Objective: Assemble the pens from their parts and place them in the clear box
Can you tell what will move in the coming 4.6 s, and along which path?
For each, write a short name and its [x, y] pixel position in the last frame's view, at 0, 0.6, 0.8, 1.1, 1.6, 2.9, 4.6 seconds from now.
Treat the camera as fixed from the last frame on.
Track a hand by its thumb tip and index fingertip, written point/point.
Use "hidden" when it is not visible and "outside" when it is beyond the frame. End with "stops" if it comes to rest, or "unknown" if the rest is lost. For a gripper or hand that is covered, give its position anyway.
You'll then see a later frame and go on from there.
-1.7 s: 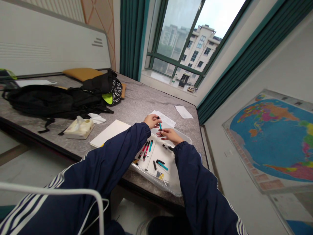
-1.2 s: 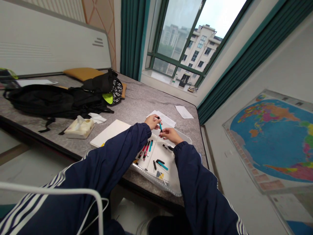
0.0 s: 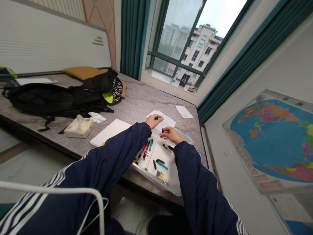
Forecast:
right hand: [159, 135]/[164, 132] [160, 134]/[163, 132] [160, 134]/[163, 130] [159, 135]/[161, 131] [160, 135]/[162, 132] [163, 128]/[164, 129] [166, 140]/[166, 139]

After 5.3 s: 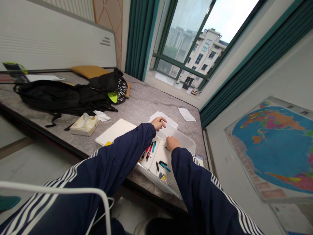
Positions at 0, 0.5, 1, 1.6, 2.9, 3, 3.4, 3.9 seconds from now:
teal and black pen: [160, 121] [160, 122] [160, 120] [163, 122] [162, 125] [162, 125] [169, 125] [168, 126]
left hand: [164, 126]/[166, 122] [164, 127]/[165, 123] [168, 121]/[168, 119] [172, 124]/[173, 123] [166, 113]/[165, 118] [166, 113]/[164, 118] [169, 120]/[168, 121] [167, 128]/[166, 128]
right hand: [168, 142]/[167, 141] [166, 142]/[165, 142] [168, 128]/[168, 126] [170, 126]/[170, 127] [165, 130]/[164, 132] [166, 129]/[166, 131] [172, 125]/[171, 126] [174, 124]/[172, 125]

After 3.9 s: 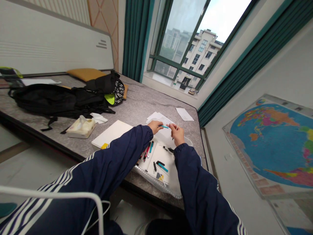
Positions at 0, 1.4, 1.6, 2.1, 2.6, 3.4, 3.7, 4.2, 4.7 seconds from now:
teal and black pen: [164, 127] [164, 126] [163, 128] [165, 127] [162, 125] [162, 127] [161, 130] [162, 135] [164, 126]
left hand: [164, 128]/[163, 128] [161, 127]/[163, 125] [160, 128]/[162, 128] [162, 130]/[163, 130] [158, 126]/[162, 127] [158, 127]/[161, 128] [157, 129]/[161, 130] [157, 133]/[161, 134] [160, 128]/[164, 123]

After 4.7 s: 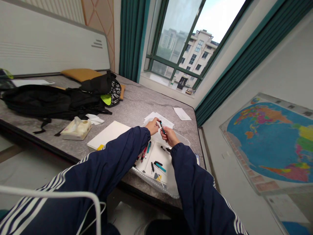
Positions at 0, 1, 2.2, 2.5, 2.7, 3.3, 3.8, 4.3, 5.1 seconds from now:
teal and black pen: [161, 125] [170, 122] stops
left hand: [157, 128]/[161, 123] [166, 133]/[162, 135] [165, 134]/[164, 134] [164, 135]/[161, 133] [165, 134]/[163, 133] [164, 134]/[163, 133] [164, 135]/[161, 132] [163, 134]/[160, 131] [164, 131]/[164, 133]
right hand: [163, 127]/[162, 130] [168, 123]/[169, 124] [165, 125]/[165, 125] stops

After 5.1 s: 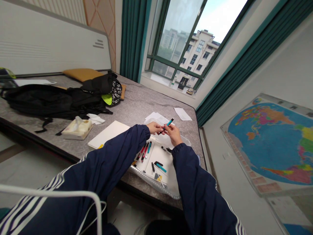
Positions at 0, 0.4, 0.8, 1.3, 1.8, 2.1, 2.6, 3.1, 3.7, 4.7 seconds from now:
teal and black pen: [169, 123] [169, 123] [160, 117] [160, 118] [161, 122] [161, 125] [162, 126] [163, 127] stops
black pen cap: hidden hidden hidden [146, 152] [155, 139] [169, 126] [168, 126] [170, 125] [166, 127] [166, 129]
left hand: [164, 132]/[164, 133] [165, 131]/[164, 131] [161, 124]/[160, 122] [158, 126]/[158, 122] [157, 125]/[158, 126] [157, 127]/[158, 130] [157, 128]/[157, 131] [156, 129]/[157, 133] [158, 128]/[159, 132] [163, 128]/[159, 133]
right hand: [165, 125]/[165, 126] [165, 125]/[165, 125] [159, 131]/[160, 136] [148, 159]/[146, 157] [153, 141]/[153, 141] [167, 124]/[167, 125] [169, 125]/[168, 124] [168, 126]/[168, 124] [169, 124]/[169, 129] [168, 125]/[168, 133]

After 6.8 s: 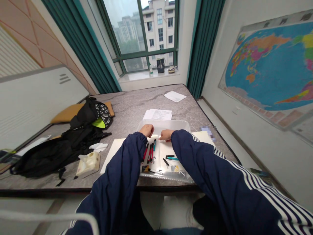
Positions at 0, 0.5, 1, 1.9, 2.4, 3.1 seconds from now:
teal and black pen: hidden [150, 146] [147, 161] stops
teal and black pen barrel: [155, 146] [155, 146] [154, 145] [153, 135] [155, 131] [153, 131]
red and black pen: [151, 152] [151, 152] [155, 155] stops
right hand: [158, 141]/[163, 141] [159, 141]/[163, 140] [160, 145]/[155, 141] [157, 135]/[156, 136] [156, 140]/[159, 140] [163, 161]/[161, 158]

